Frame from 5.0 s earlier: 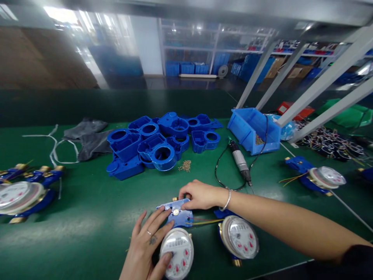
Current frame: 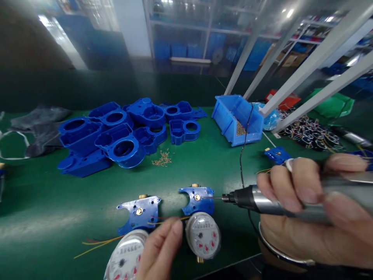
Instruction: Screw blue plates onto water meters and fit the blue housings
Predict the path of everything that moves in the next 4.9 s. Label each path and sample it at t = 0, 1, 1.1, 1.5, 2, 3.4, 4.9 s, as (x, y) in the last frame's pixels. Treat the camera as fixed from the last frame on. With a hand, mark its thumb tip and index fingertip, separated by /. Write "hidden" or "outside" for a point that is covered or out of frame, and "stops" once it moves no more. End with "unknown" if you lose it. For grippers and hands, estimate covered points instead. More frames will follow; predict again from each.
electric screwdriver: hidden (265, 179) (262, 178) (254, 182) (253, 193) (267, 199) (258, 193)
water meter with blue plate: (202, 228) (198, 221) (198, 221) (198, 221) (198, 220) (203, 229) (203, 227)
left hand: (186, 226)/(182, 253) (228, 235)/(226, 248) (229, 235)/(226, 249) (228, 236)/(225, 250) (231, 238)/(226, 249) (194, 217)/(199, 208) (190, 203)/(188, 218)

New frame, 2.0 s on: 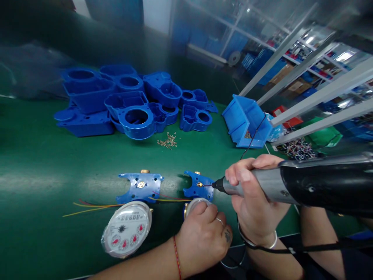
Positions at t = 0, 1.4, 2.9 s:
electric screwdriver: (291, 183) (307, 190) (296, 183)
water meter with blue plate: (198, 205) (206, 213) (202, 212)
left hand: (230, 225)/(223, 234) (198, 200)/(203, 194) (192, 188)/(186, 202)
right hand: (239, 170)/(256, 166) (245, 179)/(265, 162) (242, 172)/(259, 168)

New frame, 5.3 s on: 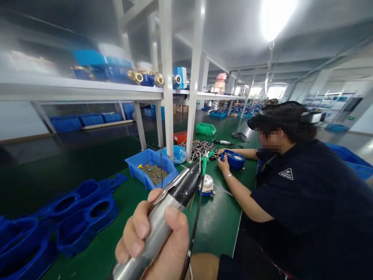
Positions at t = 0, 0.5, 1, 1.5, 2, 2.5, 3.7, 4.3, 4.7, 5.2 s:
electric screwdriver: (160, 222) (157, 226) (149, 235) (152, 231) (153, 239) (154, 247) outside outside outside outside

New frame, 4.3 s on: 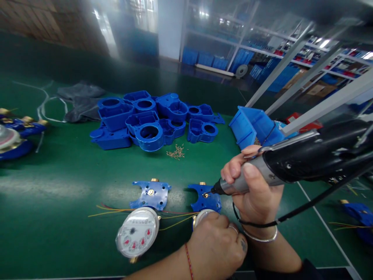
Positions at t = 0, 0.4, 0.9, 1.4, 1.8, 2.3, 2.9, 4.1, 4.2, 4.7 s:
electric screwdriver: (280, 163) (276, 164) (274, 171) (268, 189) (268, 188) (265, 187) (269, 169) (259, 189) (258, 186) (258, 182)
left hand: (240, 240)/(236, 246) (241, 239)/(237, 249) (240, 242)/(236, 249) (243, 244)/(236, 242) (241, 244)/(241, 241) (241, 243)/(241, 239) (242, 243)/(236, 248) (245, 248)/(238, 252) (245, 248)/(238, 251) (244, 245)/(238, 248)
right hand: (244, 164)/(246, 155) (239, 166)/(243, 156) (233, 172)/(239, 159) (227, 188)/(235, 171) (222, 183)/(236, 170) (217, 181)/(227, 171) (226, 169)/(233, 156) (217, 178)/(232, 175) (218, 177)/(231, 170) (214, 180)/(225, 163)

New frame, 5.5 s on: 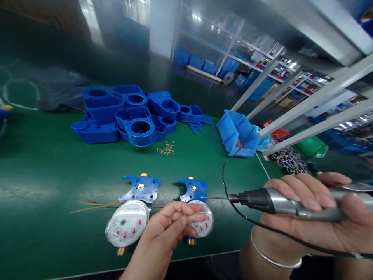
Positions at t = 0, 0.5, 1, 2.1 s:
electric screwdriver: (297, 202) (265, 181) (244, 175) (229, 170)
water meter with blue plate: (198, 212) (198, 212) (194, 205) (193, 206)
left hand: (191, 212)/(192, 217) (204, 224)/(210, 238) (223, 227)/(216, 234) (223, 227)/(216, 234)
right hand: (352, 205)/(340, 182) (242, 174)/(249, 163) (230, 170)/(237, 161) (211, 180)/(215, 148)

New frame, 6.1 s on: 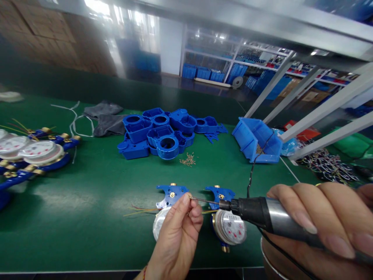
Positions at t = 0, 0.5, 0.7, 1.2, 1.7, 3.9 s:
electric screwdriver: hidden hidden hidden (280, 189) (260, 175) (228, 167)
water meter with blue plate: (164, 215) (164, 215) (164, 215) (171, 220) (188, 217) (181, 214)
left hand: (189, 197)/(190, 199) (193, 195)/(191, 201) (192, 199)/(197, 199) (180, 239)/(169, 202) (195, 235)/(185, 204) (209, 221)/(208, 229)

